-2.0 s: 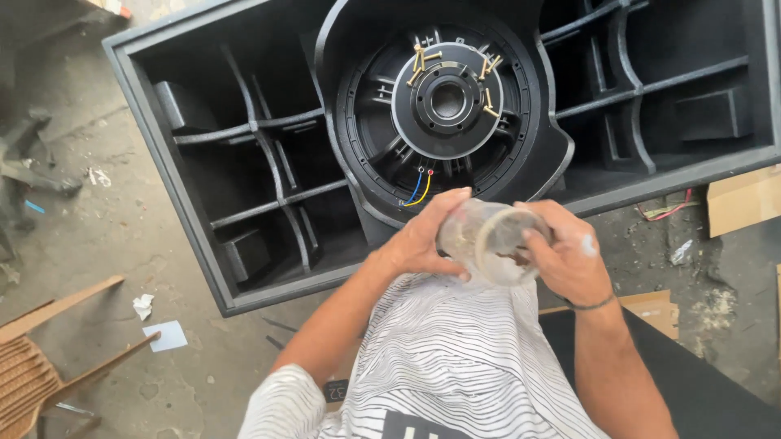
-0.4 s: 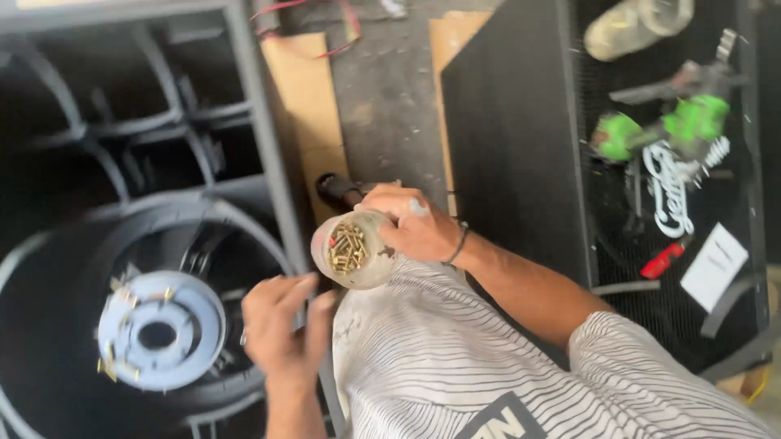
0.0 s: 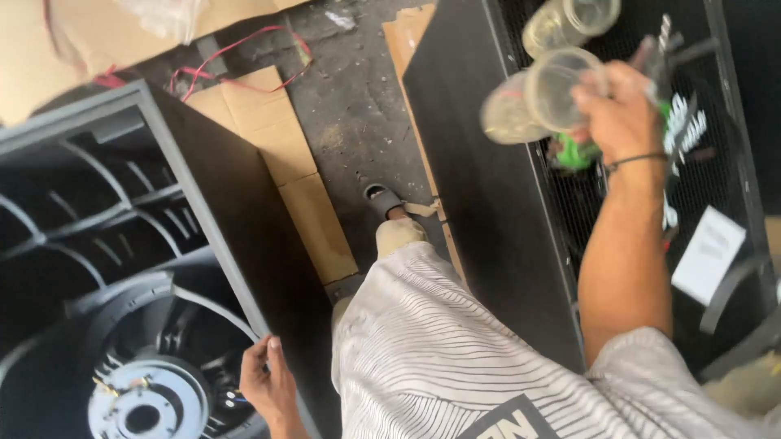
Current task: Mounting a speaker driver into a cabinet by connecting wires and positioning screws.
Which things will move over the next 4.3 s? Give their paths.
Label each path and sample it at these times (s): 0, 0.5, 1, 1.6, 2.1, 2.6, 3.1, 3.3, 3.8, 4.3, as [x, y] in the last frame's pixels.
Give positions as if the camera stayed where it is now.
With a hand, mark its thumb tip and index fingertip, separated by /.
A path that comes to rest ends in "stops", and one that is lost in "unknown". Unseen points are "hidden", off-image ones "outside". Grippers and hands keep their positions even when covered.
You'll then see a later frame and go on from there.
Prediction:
clear plastic jar of screws: [543, 98] [519, 117] hidden hidden hidden hidden hidden hidden hidden hidden
brass screw: hidden hidden hidden [126, 376] [83, 404] outside outside outside [250, 321] hidden
small metal washer: hidden hidden hidden hidden hidden [131, 409] [178, 399] [189, 403] hidden hidden
left hand: [273, 340]/[272, 338] [216, 359]/[213, 359] [140, 375]/[136, 377] [153, 355]/[146, 362] [83, 429]/[84, 428] [132, 415]/[125, 407] [178, 404]/[182, 391] [198, 410]/[201, 399] outside outside

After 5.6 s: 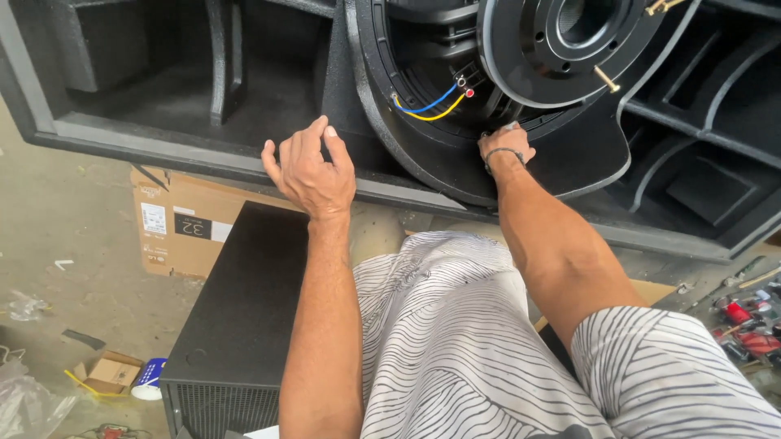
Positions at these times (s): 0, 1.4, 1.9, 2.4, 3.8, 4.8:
brass screw: [607, 79] [607, 79] [607, 79] [607, 79] [616, 147] [722, 161]
left hand: [326, 129]/[326, 121] [327, 132]/[328, 122] [324, 133]/[328, 121] [325, 138]/[327, 126] outside outside
right hand: [488, 136]/[507, 135] [486, 133]/[501, 133] [482, 136]/[496, 135] [477, 132]/[496, 134] [630, 155]/[619, 146] [724, 177]/[731, 170]

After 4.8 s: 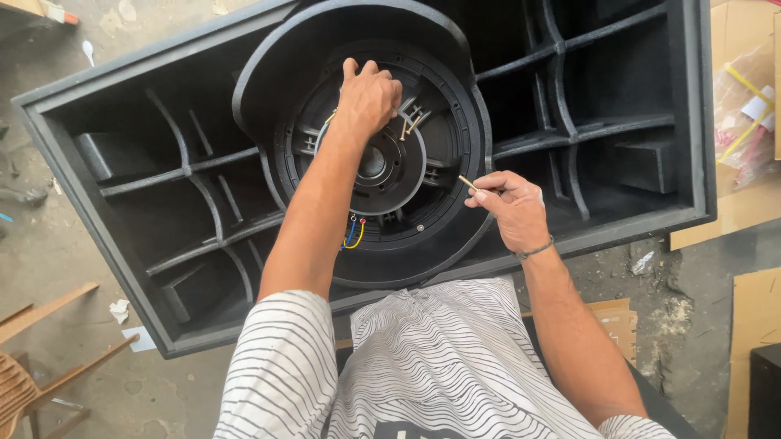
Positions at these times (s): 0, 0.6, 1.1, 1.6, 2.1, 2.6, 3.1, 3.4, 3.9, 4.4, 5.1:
brass screw: [467, 183] [465, 180] [462, 160] [456, 183] hidden hidden hidden hidden hidden hidden hidden
small metal washer: hidden hidden [445, 146] [459, 189] hidden hidden hidden hidden hidden hidden hidden
left hand: [389, 108]/[390, 109] [390, 106]/[391, 103] [450, 151]/[450, 131] [460, 190]/[464, 183] [363, 236]/[373, 234] [333, 255]/[341, 252] [335, 249]/[343, 246] [341, 238]/[346, 236] [383, 104]/[388, 83] [377, 98]/[386, 105] [365, 98]/[376, 93]
right hand: [474, 191]/[474, 185] [469, 192]/[472, 181] [470, 169]/[470, 162] [458, 194]/[455, 176] [482, 170]/[480, 179] [470, 167]/[471, 172] [470, 171]/[472, 176] [466, 168]/[469, 173] [468, 176]/[469, 174] [407, 131]/[408, 114] [417, 130]/[423, 133]

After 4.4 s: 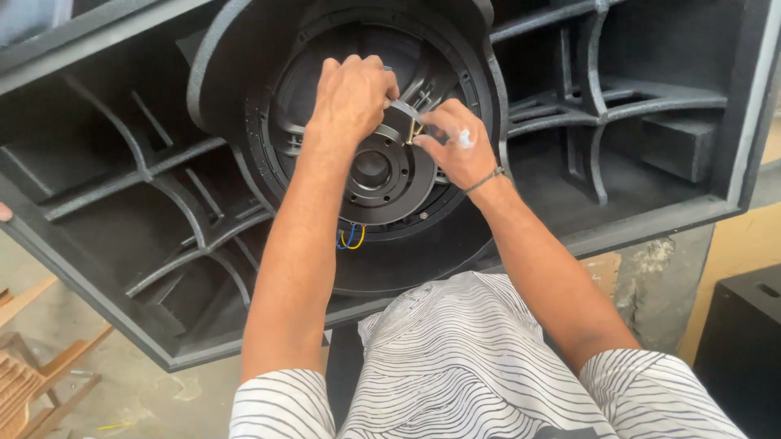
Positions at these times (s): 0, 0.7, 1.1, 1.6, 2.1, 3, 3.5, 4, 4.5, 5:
brass screw: [411, 132] [420, 137] [435, 131] [443, 157] [465, 174] hidden hidden hidden [469, 68] [469, 68]
brass screw: [423, 132] [423, 132] [423, 132] [423, 132] [423, 132] [423, 132] [423, 132] [423, 132] [416, 136] [442, 141]
small metal washer: hidden hidden hidden [433, 149] [462, 188] hidden hidden hidden hidden hidden
left hand: [378, 94]/[390, 102] [364, 95]/[377, 88] [416, 138]/[413, 142] [429, 154]/[431, 137] [461, 188]/[474, 177] [382, 239]/[385, 222] [407, 143]/[410, 133] [376, 95]/[381, 105] [368, 89]/[377, 106] [433, 138]/[431, 129]
right hand: [418, 140]/[421, 121] [431, 137]/[438, 142] [436, 134]/[442, 131] [444, 171]/[451, 159] [463, 188]/[468, 173] [484, 88]/[478, 88] [475, 87]/[474, 89] [473, 83]/[469, 89] [423, 140]/[438, 144] [442, 147]/[440, 142]

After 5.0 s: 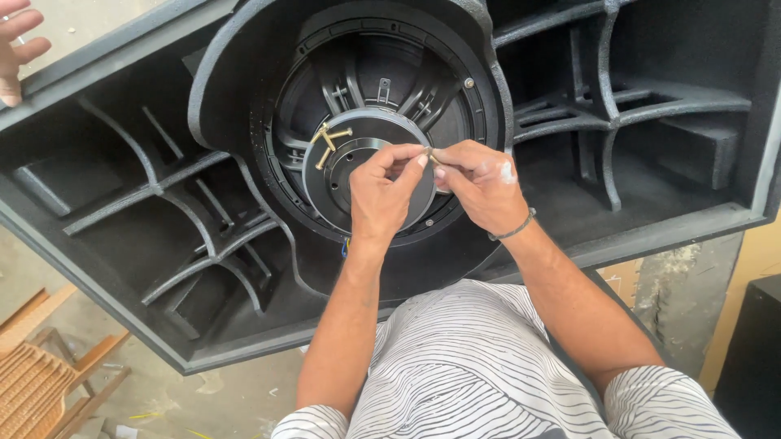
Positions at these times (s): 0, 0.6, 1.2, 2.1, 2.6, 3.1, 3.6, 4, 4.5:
brass screw: [434, 160] [432, 161] hidden hidden hidden hidden [394, 23] stops
brass screw: [340, 134] [340, 134] [340, 134] [340, 134] [340, 134] [340, 134] [340, 129] [336, 135] [313, 161]
small metal washer: [428, 151] [432, 168] hidden hidden hidden hidden hidden hidden hidden
left hand: [425, 157]/[424, 147] [424, 168]/[430, 160] [332, 161]/[300, 147] [324, 159]/[300, 145] [319, 161]/[300, 146] [320, 159]/[301, 144] [314, 119]/[314, 120] [306, 140]/[318, 137] [298, 166]/[290, 153]
right hand: [436, 165]/[434, 160] [432, 171]/[437, 145] [404, 30]/[399, 37] [402, 21]/[409, 28] [410, 27]/[412, 35] [391, 23]/[415, 36] [380, 104]/[375, 100] [383, 101]/[376, 107] [358, 105]/[355, 102]

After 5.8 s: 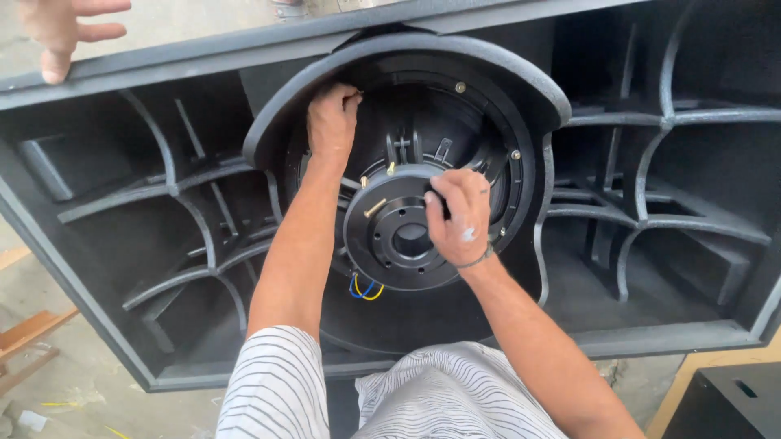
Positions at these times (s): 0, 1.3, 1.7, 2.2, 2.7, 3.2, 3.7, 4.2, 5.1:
brass screw: [392, 168] [392, 168] [392, 168] [392, 168] [392, 168] [392, 168] [390, 177] [404, 235] [296, 181]
left hand: [356, 97]/[355, 93] [363, 92]/[357, 97] [363, 84]/[351, 92] [367, 88]/[354, 93] [365, 87]/[369, 84] [399, 130]/[392, 133] [376, 182]/[385, 175] [391, 241]/[397, 230] [302, 193]/[295, 187]
right hand: [435, 189]/[434, 181] [427, 190]/[431, 185] [430, 186]/[431, 180] [431, 186]/[433, 181] [489, 159]/[490, 151] [458, 178]/[457, 179] [460, 167]/[456, 181] [424, 243]/[416, 238] [409, 228]/[412, 216]

